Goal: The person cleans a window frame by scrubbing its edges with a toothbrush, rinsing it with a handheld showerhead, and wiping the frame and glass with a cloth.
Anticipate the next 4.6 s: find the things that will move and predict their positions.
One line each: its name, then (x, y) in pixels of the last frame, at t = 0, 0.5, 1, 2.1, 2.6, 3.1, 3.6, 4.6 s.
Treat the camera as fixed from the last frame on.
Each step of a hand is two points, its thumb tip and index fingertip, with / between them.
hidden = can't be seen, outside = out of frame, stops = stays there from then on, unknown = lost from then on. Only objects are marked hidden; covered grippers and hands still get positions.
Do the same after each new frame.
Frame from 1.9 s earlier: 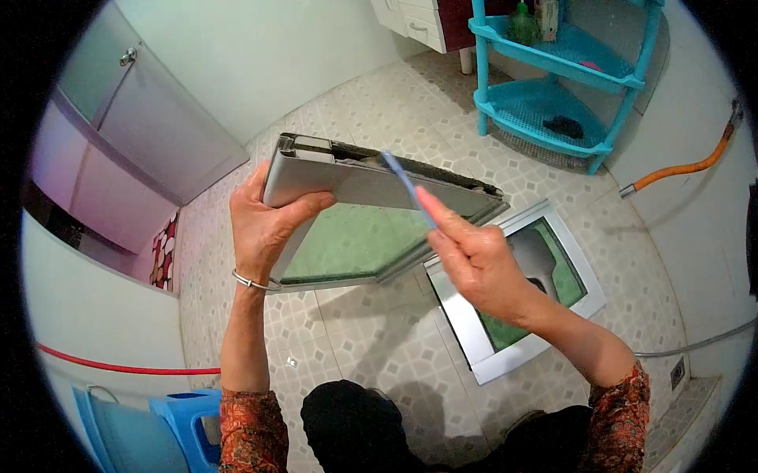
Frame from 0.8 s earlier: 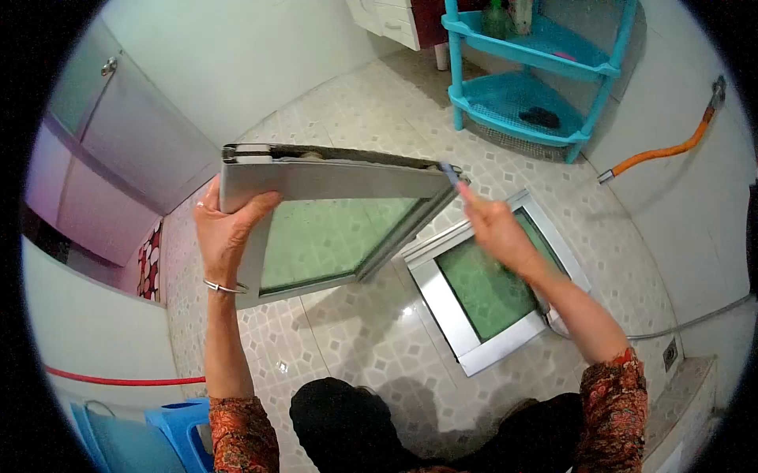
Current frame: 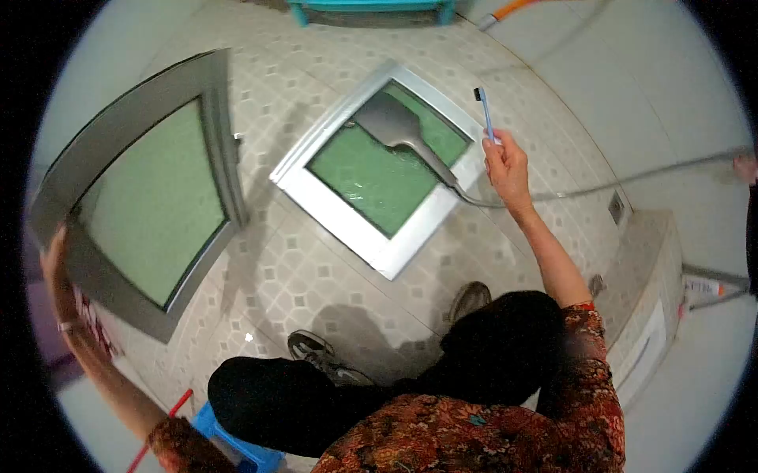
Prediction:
silver window frame with green glass: (148, 201) (151, 204) (144, 219) (130, 177) (143, 163) (145, 173) (151, 164) (165, 152)
blue toothbrush: (487, 118) (519, 246) hidden hidden hidden hidden hidden (515, 251)
gray handheld showerhead: (399, 128) (399, 128) (395, 129) hidden (114, 54) outside (359, 142) (364, 142)
left hand: (61, 213)/(63, 199) (53, 210)/(63, 198) (67, 209)/(68, 207) (79, 139)/(77, 124) (85, 109)/(85, 105) (71, 171)/(76, 159) (62, 195)/(69, 178) (68, 172)/(71, 152)
right hand: (484, 144)/(485, 137) (514, 250)/(523, 242) (419, 169)/(424, 136) (86, 105)/(104, 69) (135, 119)/(150, 74) (227, 41)/(241, 17) (400, 167)/(402, 150) (462, 108)/(459, 96)

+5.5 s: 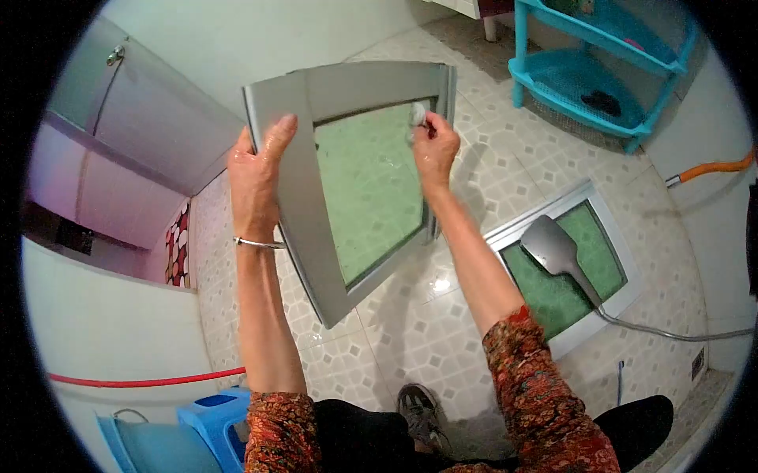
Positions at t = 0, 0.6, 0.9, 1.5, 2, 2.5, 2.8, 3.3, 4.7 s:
silver window frame with green glass: (370, 189) (390, 190) (396, 190) (393, 184) (380, 205) (417, 304) (410, 309) (416, 319) (405, 306)
small white cloth: (418, 116) (381, 240) (438, 217) (420, 231) (437, 244) (433, 268) (434, 347) (415, 302) (402, 263)
left hand: (291, 123)/(288, 123) (315, 128)/(310, 122) (320, 126)/(314, 121) (320, 123)/(306, 115) (305, 188)/(287, 168) (343, 366)/(345, 350) (380, 386)/(386, 389) (391, 400)/(396, 402) (379, 398)/(393, 403)
right hand: (419, 127)/(421, 118) (390, 249)/(383, 237) (440, 211)/(443, 207) (421, 236)/(422, 223) (445, 254)/(451, 234) (452, 266)/(445, 260) (456, 343)/(448, 345) (425, 312)/(417, 308) (413, 270)/(402, 261)

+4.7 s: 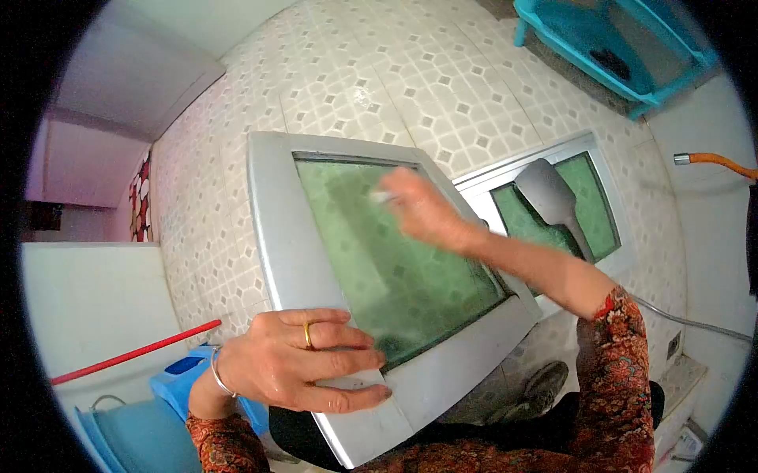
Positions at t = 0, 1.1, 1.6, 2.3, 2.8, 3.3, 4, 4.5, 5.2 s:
silver window frame with green glass: (391, 254) (447, 283) (457, 265) (554, 276) (503, 286) (507, 266) (430, 98) (404, 90) (403, 86)
gray handheld showerhead: (551, 199) (551, 199) (564, 176) (583, 143) (576, 102) (532, 27) outside outside outside
small white cloth: (383, 195) (438, 201) (500, 266) (555, 332) stops
left hand: (358, 385)/(378, 393) (371, 413)/(411, 397) (369, 390)/(390, 374) (465, 374)/(503, 342) (420, 383)/(456, 353) (405, 381)/(423, 312) outside outside outside
right hand: (395, 205)/(381, 194) (453, 205)/(451, 206) (555, 256)/(555, 251) (628, 235)/(632, 229) (646, 250)/(642, 240) (613, 169)/(617, 172) (646, 114)/(644, 101) (568, 154)/(588, 142) (557, 98)/(582, 78)

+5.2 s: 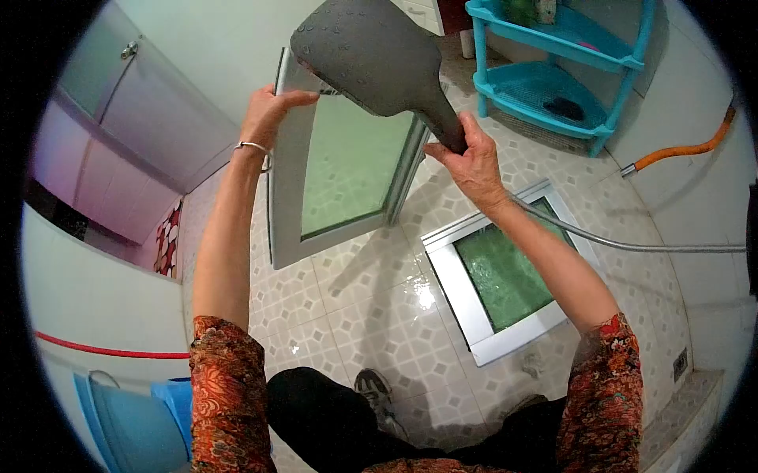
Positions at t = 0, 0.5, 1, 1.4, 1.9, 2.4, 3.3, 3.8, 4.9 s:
silver window frame with green glass: (353, 160) (344, 164) (336, 176) (335, 179) (340, 181) (336, 172) (351, 169) (349, 167) (384, 215)
gray handheld showerhead: (381, 69) (442, 98) (365, 130) (382, 150) (492, 218) (522, 250) (514, 263) (510, 262) hidden
left hand: (312, 97)/(304, 94) (299, 107)/(291, 103) (287, 109)/(283, 106) (279, 124)/(277, 119) (272, 133)/(272, 130) (248, 141)/(252, 133) (256, 120)/(265, 111) (257, 123)/(261, 116) (288, 226)/(280, 203)
right hand: (427, 148)/(448, 131) (472, 163)/(489, 152) (404, 208)/(417, 192) (418, 220)/(428, 208) (525, 264)/(534, 253) (547, 293)/(554, 279) (547, 298)/(555, 275) (542, 271)/(539, 259) (412, 216)/(410, 171)

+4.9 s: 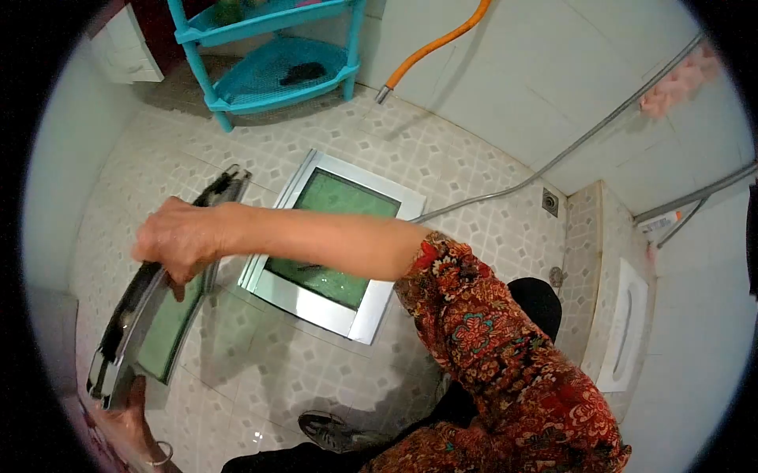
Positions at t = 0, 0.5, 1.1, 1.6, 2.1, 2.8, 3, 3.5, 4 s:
silver window frame with green glass: (172, 307) (221, 212) (487, 119) (527, 115) (538, 99) (528, 117) stops
small white cloth: (412, 309) (412, 309) (412, 309) (412, 309) (412, 309) (412, 309) (412, 309) (410, 316) (348, 338)
left hand: (127, 377)/(109, 362) (109, 330)/(83, 299) (436, 115)/(399, 83) (228, 250)/(233, 248) (262, 260)/(264, 257) (256, 271)/(254, 267) (281, 269)/(281, 265) (314, 293)/(317, 293) (304, 317)/(282, 318)
right hand: (183, 297)/(155, 259) (349, 125)/(296, 78) (544, 105)/(536, 79) (558, 92)/(555, 70) (568, 61)/(577, 40) (416, 184)/(414, 166) (451, 250)/(460, 244) (423, 329)/(421, 313) (357, 344)/(354, 338)

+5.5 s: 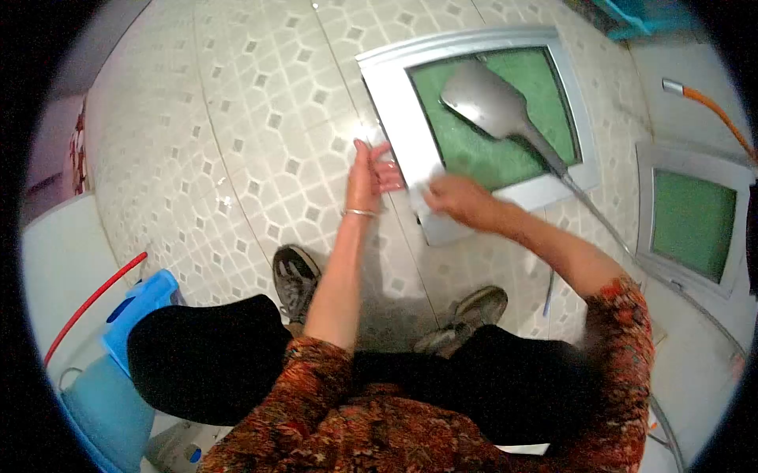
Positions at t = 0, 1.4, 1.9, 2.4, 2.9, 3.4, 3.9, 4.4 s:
small white cloth: (422, 196) (416, 57) (490, 40) (413, 52) (464, 41) (414, 56) (584, 50) (565, 48)
left hand: (355, 140)/(393, 146) (391, 124)/(374, 120) (402, 88)/(362, 69) (387, 72)/(343, 59) (379, 69)/(354, 53) stops
right hand: (433, 203)/(437, 201) (401, 46)/(398, 38) (475, 33)/(477, 32) (405, 42)/(407, 41) (451, 35)/(453, 25) (407, 53)/(406, 46) (585, 39)/(586, 35) (562, 32)/(556, 24)

